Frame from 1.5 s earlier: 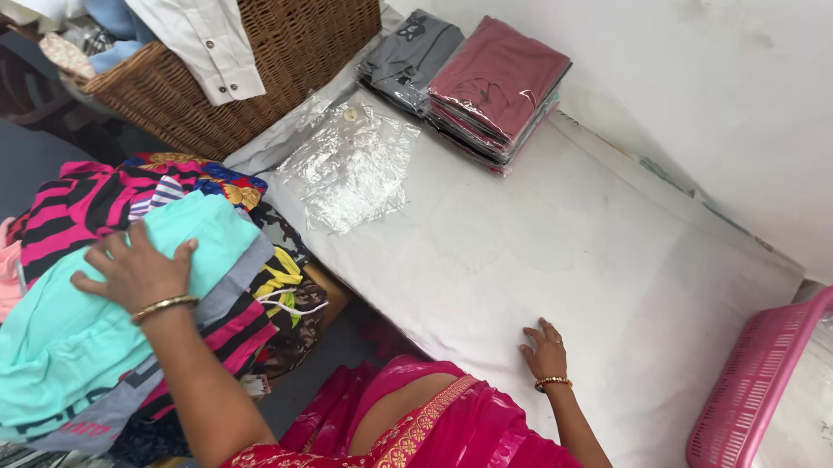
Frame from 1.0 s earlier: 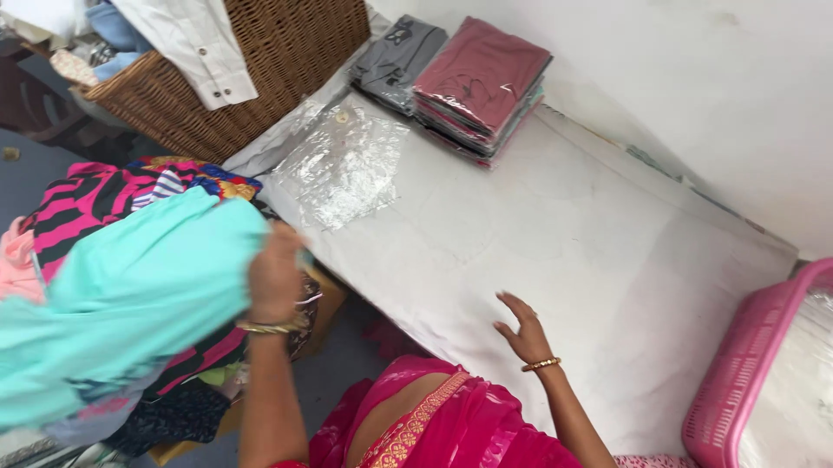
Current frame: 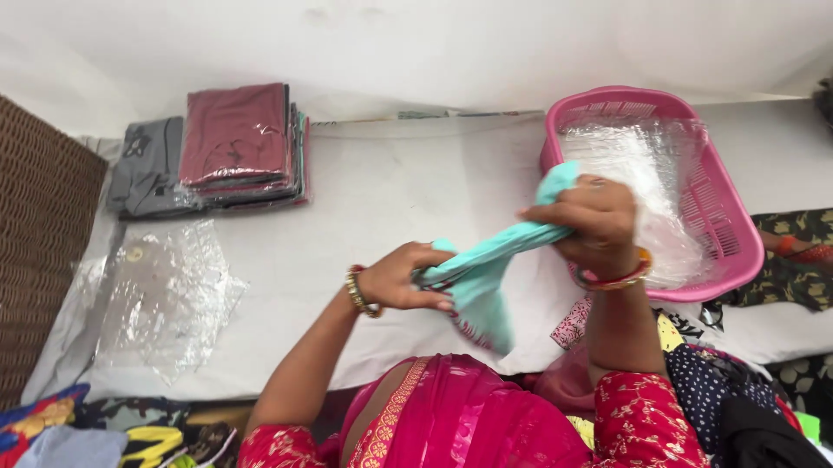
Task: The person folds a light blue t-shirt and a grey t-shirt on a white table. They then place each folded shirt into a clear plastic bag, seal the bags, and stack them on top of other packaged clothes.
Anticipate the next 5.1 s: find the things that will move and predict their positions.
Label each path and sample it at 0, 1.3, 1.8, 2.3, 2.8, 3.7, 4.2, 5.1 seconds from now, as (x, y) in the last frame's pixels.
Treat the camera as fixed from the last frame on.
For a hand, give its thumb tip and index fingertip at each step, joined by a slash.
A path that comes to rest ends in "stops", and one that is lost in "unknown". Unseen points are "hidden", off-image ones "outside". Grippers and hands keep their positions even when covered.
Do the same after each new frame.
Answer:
light blue printed t-shirt: (488, 266) (395, 243) (395, 248) (390, 251) (382, 270) (388, 231) (404, 138) (424, 262)
left hand: (448, 314)/(454, 281) (341, 303)/(336, 293) (309, 281)/(317, 268) (266, 274)/(276, 273) (296, 291)/(293, 293) (271, 193)/(265, 206) (246, 114)/(245, 109) (302, 328)/(289, 331)
right hand: (525, 228)/(525, 210) (508, 303)/(507, 280) (517, 287)/(513, 281) (550, 273)/(552, 268) (485, 299)/(508, 275) (538, 203)/(543, 195) (587, 154)/(593, 146) (547, 332)/(546, 324)

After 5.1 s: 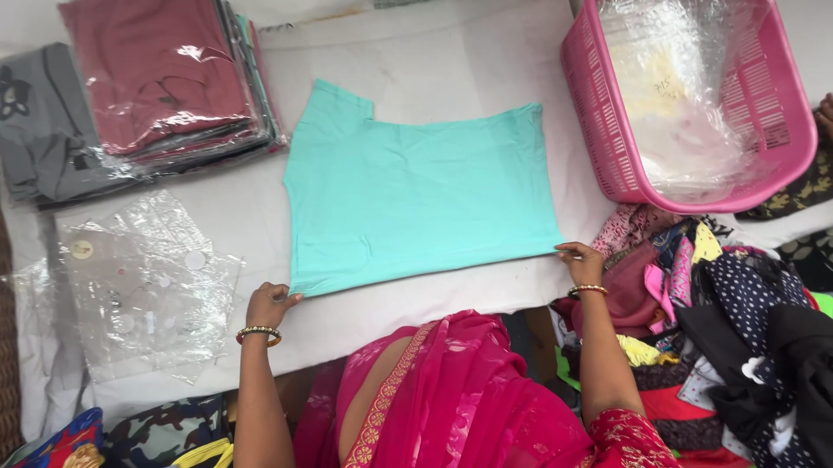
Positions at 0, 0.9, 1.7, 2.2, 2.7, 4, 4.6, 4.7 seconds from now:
light blue printed t-shirt: (419, 195) (422, 186) (425, 185) (424, 188) (424, 195) (422, 221) (428, 215) (430, 212)
left hand: (303, 297)/(288, 301) (318, 220)/(305, 218) (317, 260)/(290, 240) (311, 282)/(306, 262) (293, 241)/(287, 229) (314, 240)/(317, 228) (321, 255)/(336, 220) (333, 250)/(358, 224)
right hand: (559, 252)/(558, 244) (537, 228)/(542, 221) (545, 245)/(560, 219) (549, 240)/(560, 215) (553, 171)/(554, 150) (547, 191)/(540, 187) (542, 200)/(537, 180) (539, 204)/(535, 181)

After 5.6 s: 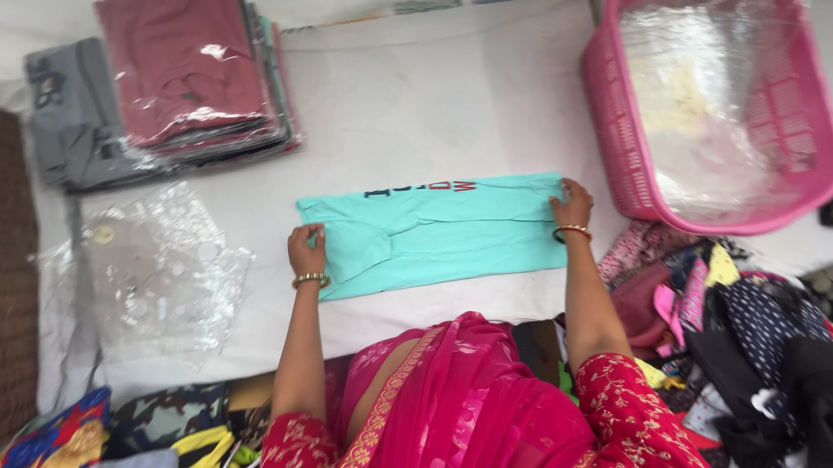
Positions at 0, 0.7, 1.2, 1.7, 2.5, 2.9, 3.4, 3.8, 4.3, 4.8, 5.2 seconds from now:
light blue printed t-shirt: (436, 234) (434, 237) (429, 234) (436, 234) (439, 231) (434, 228) (434, 228) (435, 232) (375, 246) (367, 247) (354, 246)
left hand: (326, 235)/(325, 230) (315, 210)/(296, 196) (296, 212)/(284, 203) (318, 261)/(311, 254) (323, 242)/(309, 233) (376, 257)/(370, 232) (405, 266)/(407, 243) (406, 265)/(409, 247) (357, 237)/(378, 224) (361, 264)/(354, 245) (340, 269)/(338, 251)
right hand: (553, 199)/(564, 179) (547, 182)/(554, 169) (566, 180)/(572, 169) (544, 255)/(558, 240) (564, 265)/(581, 268) (557, 239)/(580, 214) (551, 228)/(555, 204) (559, 245)/(554, 207) (401, 263)/(384, 224) (357, 218)/(339, 192) (328, 206)/(324, 198)

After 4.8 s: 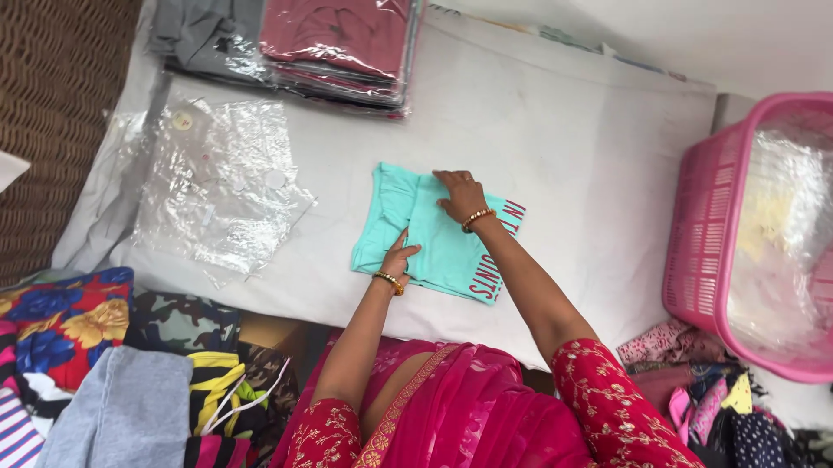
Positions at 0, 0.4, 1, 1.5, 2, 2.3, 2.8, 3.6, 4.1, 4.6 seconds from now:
light blue printed t-shirt: (436, 234) (425, 228) (417, 228) (481, 149) (459, 211) (461, 220) (461, 217) (452, 213) stops
left hand: (420, 247)/(415, 226) (398, 243)/(399, 224) (368, 251)/(343, 234) (412, 173)/(415, 157) (402, 294)/(430, 275) (406, 206)/(408, 194) (422, 169)/(417, 159) (411, 222)/(397, 199) (417, 257)/(403, 232) (429, 221)/(431, 202)
right hand: (439, 203)/(435, 172) (417, 180)/(417, 171) (386, 183)/(385, 167) (546, 146)/(554, 131) (518, 293)/(508, 277) (513, 226)/(516, 209) (495, 163)/(508, 146) (499, 218)/(510, 200) (505, 251)/(515, 244) (480, 241)/(496, 210)

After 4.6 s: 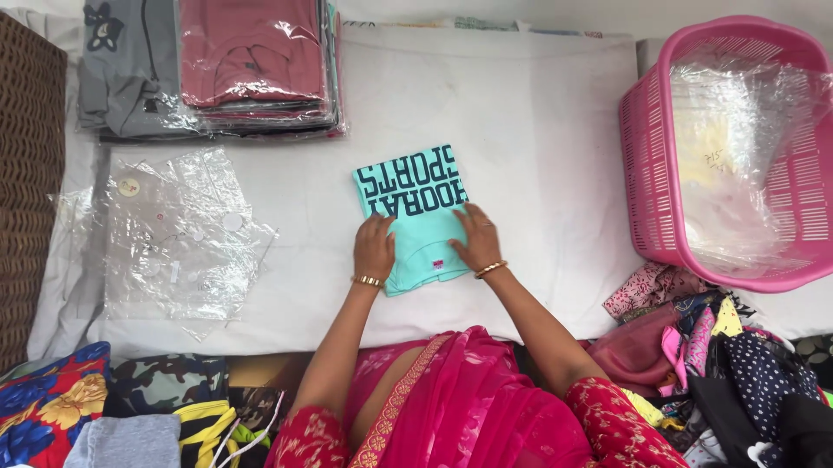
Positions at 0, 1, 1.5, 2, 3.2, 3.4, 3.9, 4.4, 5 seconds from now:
clear plastic bag: hidden hidden hidden hidden (760, 200) (791, 217) (531, 207) (376, 227) (336, 230)
left hand: (394, 235)/(391, 217) (389, 291)/(391, 283) (406, 323)/(402, 291) (402, 352)/(393, 331) (411, 320)/(412, 308) (419, 311)/(420, 301) (437, 277)/(425, 250) (302, 249)/(289, 239) (415, 273)/(387, 260)
right hand: (448, 241)/(455, 208) (491, 276)/(489, 249) (480, 292)/(473, 269) (493, 272)/(490, 234) (712, 191)/(708, 195) (728, 185)/(725, 189) (477, 221)/(480, 182) (522, 221)/(525, 208) (463, 227)/(480, 209)

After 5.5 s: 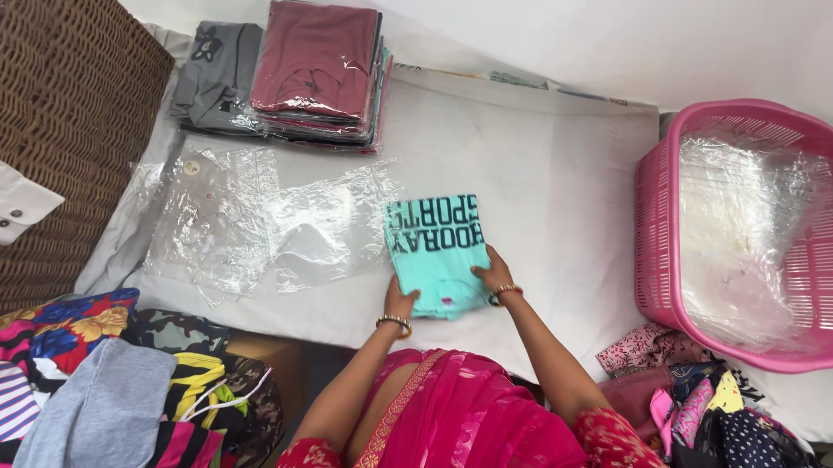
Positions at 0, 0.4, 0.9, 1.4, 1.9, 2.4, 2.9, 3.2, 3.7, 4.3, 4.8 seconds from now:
light blue printed t-shirt: (437, 255) (449, 268) (489, 274) (538, 278) (524, 290) (518, 270) (481, 267) (473, 273) (474, 275) (470, 253) (472, 244)
clear plastic bag: (335, 226) (335, 226) (339, 220) (415, 216) (408, 212) (404, 213) (390, 216) (391, 212) (411, 199) (451, 215) (457, 218)
left hand: (420, 292)/(409, 274) (456, 307)/(443, 272) (398, 259)/(409, 231) (433, 291)/(446, 279) (437, 268)/(458, 256) (434, 263)/(441, 260) (437, 257)/(455, 230) (429, 255)/(464, 229) (440, 262)/(475, 239) (489, 289)/(516, 276) (450, 302)/(475, 280)
right hand: (471, 268)/(478, 244) (457, 277)/(459, 254) (494, 282)/(501, 267) (540, 284)/(548, 269) (531, 304)/(528, 287) (528, 295)/(518, 277) (504, 299)/(482, 293) (506, 303)/(483, 302) (504, 306)/(483, 294) (486, 286)/(486, 279) (483, 281)/(484, 273)

